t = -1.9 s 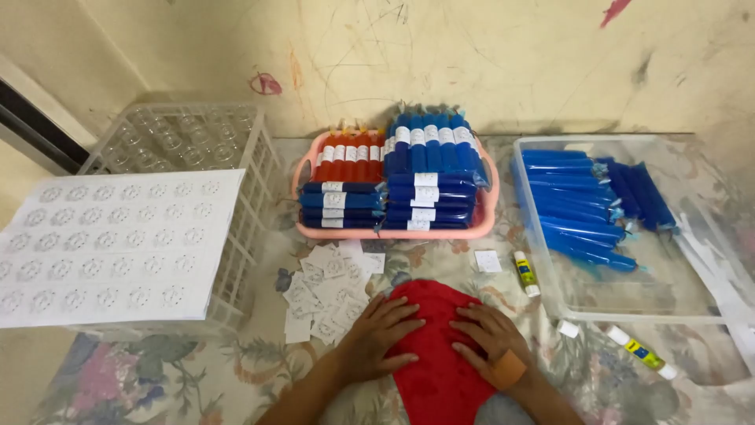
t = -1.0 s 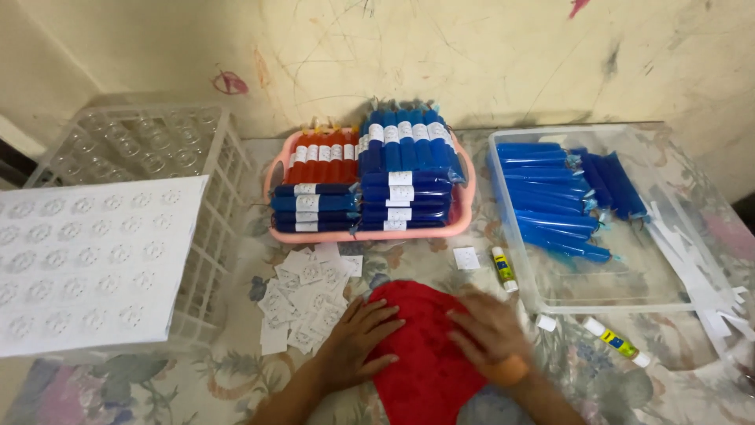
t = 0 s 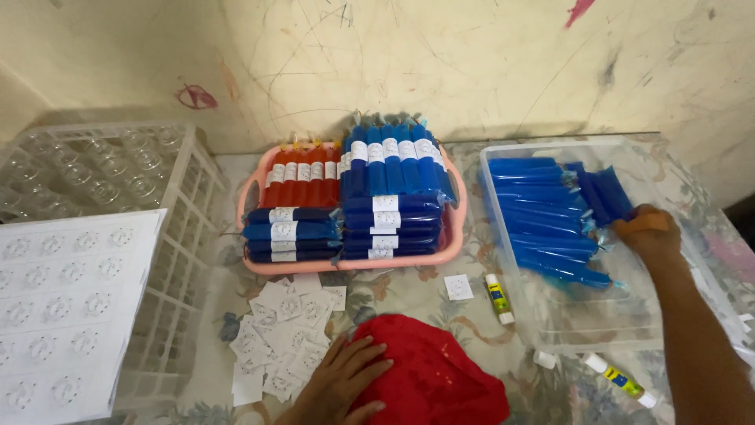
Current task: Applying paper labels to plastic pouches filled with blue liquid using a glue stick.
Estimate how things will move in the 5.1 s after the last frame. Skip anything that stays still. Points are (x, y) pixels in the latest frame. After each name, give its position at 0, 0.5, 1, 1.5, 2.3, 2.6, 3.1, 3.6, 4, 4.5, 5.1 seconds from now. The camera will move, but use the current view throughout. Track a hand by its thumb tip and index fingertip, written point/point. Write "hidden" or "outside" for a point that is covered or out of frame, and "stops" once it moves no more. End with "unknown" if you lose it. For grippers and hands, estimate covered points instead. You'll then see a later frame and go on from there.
red cloth: (427, 373) (427, 373) (427, 373) (424, 406) outside (405, 423) (404, 423) (404, 424) (402, 420) outside (401, 422)
dark blue liquid pouch: (610, 197) (623, 223) (429, 393) (400, 385) hidden hidden (393, 386) (389, 380) (390, 384) (402, 408) (407, 394)
left hand: (385, 401)/(394, 361) (378, 400)/(387, 365) (359, 361)/(357, 328) (356, 366)/(346, 339) (355, 378)/(367, 356) (368, 382)/(376, 358) (367, 376)/(367, 353) (369, 374)/(362, 372) (367, 371)/(362, 366) (375, 387)/(387, 363) (377, 378)/(379, 357)
right hand: (613, 222)/(631, 219) (659, 214)/(658, 209) (421, 366)/(439, 360) (386, 334)/(406, 318) (389, 395)/(378, 383) outside/(404, 419) outside/(394, 401) (380, 400)/(382, 346) outside (400, 408)/(386, 391) outside

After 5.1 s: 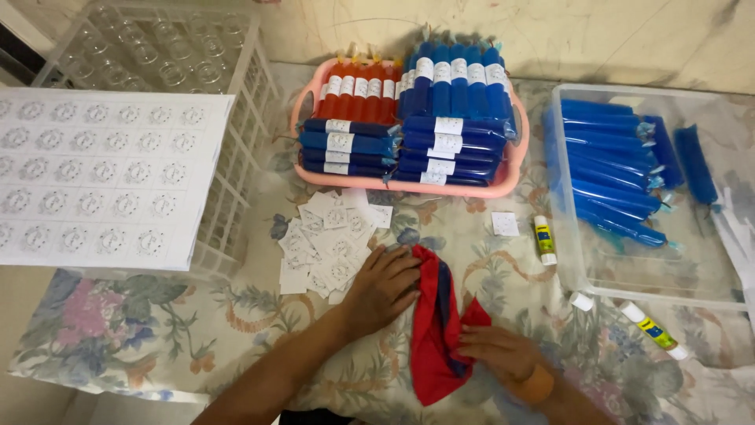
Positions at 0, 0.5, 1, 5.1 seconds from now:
red cloth: (439, 331) (451, 326) (448, 320) (457, 341)
yellow and white glue stick: (544, 240) (544, 240) (544, 240) (511, 255)
left hand: (418, 292)/(422, 273) (394, 271)/(396, 262) (408, 274)/(407, 259) unknown
right hand: (506, 367)/(461, 350) (514, 282)/(503, 269) (458, 259)/(461, 255) (527, 266)/(514, 240)

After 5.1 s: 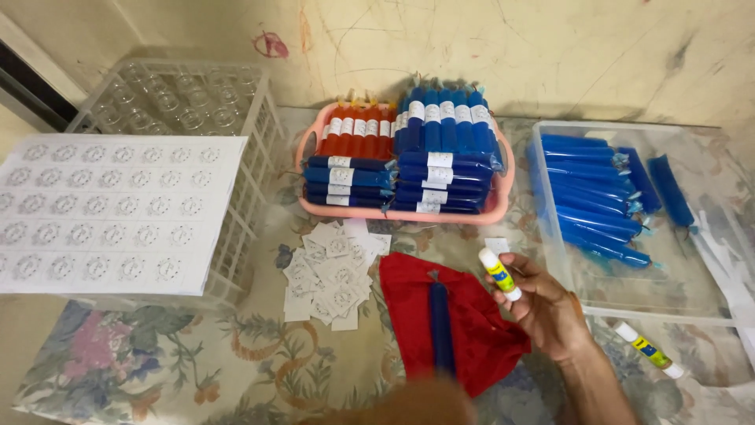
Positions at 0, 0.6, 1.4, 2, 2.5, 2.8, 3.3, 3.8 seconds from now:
yellow and white glue stick: (500, 274) (457, 292) (456, 296) (479, 291) (529, 265) (526, 266) (516, 271) (503, 287)
right hand: (515, 283)/(502, 259) (482, 297)/(467, 284) (478, 308)/(464, 300) (500, 289)/(488, 278) (550, 256)/(531, 257) (547, 259)/(528, 259) (535, 261)/(518, 263) (517, 260)/(476, 254)

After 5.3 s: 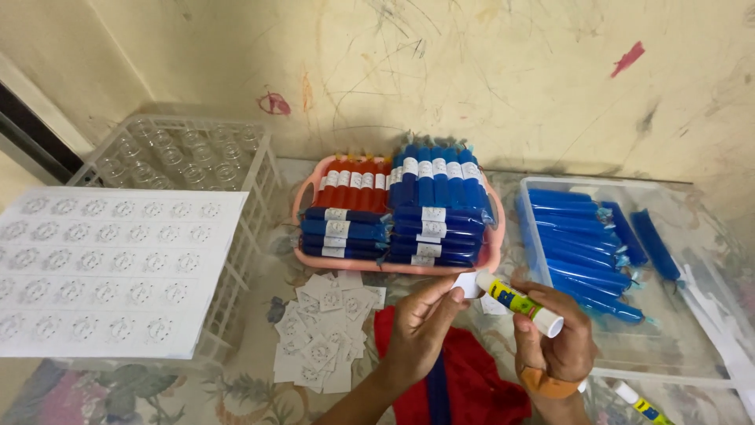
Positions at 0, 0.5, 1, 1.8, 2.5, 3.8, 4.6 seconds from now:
yellow and white glue stick: (519, 303) (521, 305) (517, 304) (510, 295) (482, 309) (505, 301) (508, 303)
left hand: (461, 294)/(472, 267) (469, 296)/(486, 285) (470, 298)/(487, 293) (451, 284)/(461, 268) (413, 273)/(471, 263) (430, 287)/(481, 273) (452, 288)/(466, 270)
right hand: (521, 317)/(535, 297) (524, 315)/(537, 298) (521, 314)/(534, 296) (509, 303)/(522, 290) (480, 317)/(491, 299) (506, 309)/(518, 292) (506, 306)/(517, 293)

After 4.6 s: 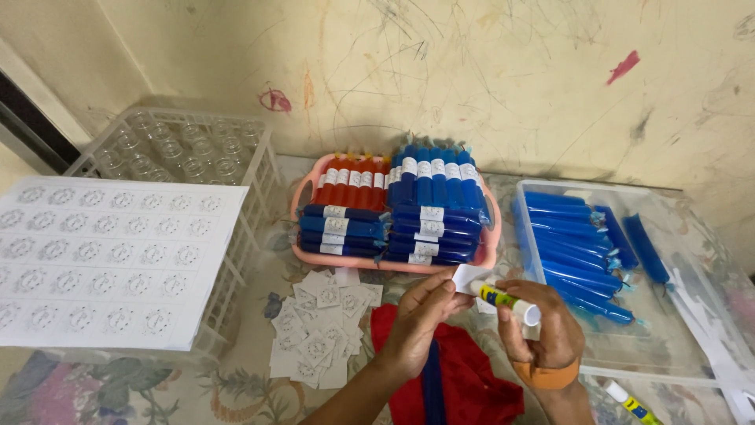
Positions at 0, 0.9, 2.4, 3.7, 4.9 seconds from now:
left hand: (451, 285)/(464, 269) (462, 292)/(482, 289) (445, 280)/(455, 262) (448, 282)/(472, 269) (447, 282)/(455, 265)
right hand: (504, 304)/(515, 291) (517, 298)/(530, 285) (499, 304)/(508, 291) (500, 303)/(514, 291) (504, 300)/(516, 289)

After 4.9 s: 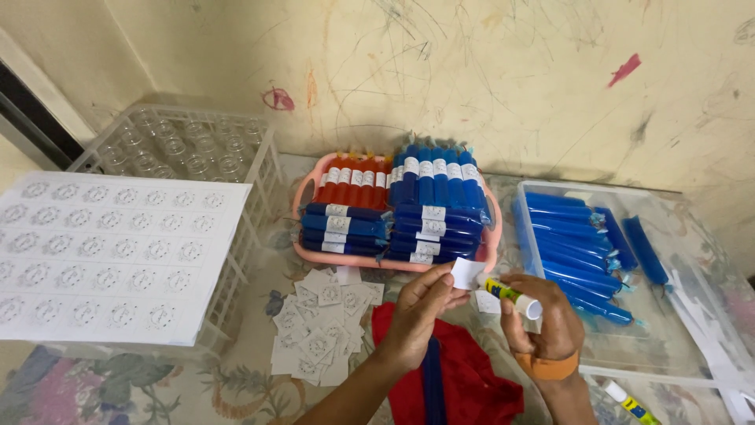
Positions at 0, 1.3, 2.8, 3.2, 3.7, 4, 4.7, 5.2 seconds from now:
yellow and white glue stick: (510, 296) (495, 311) (514, 308) stops
small white paper label: (467, 274) (462, 268) (481, 325) (446, 361) (435, 377) stops
left hand: (449, 279)/(457, 263) (440, 272)/(453, 256) (451, 285)/(475, 264) (409, 338)/(420, 313) (422, 377)/(426, 347) (425, 382)/(427, 365) (423, 380)/(424, 369) (423, 379)/(423, 371)
right hand: (506, 297)/(518, 286) (501, 332)/(501, 320) (500, 326)/(502, 327) (462, 356)/(461, 356) (446, 372)/(449, 378) stops

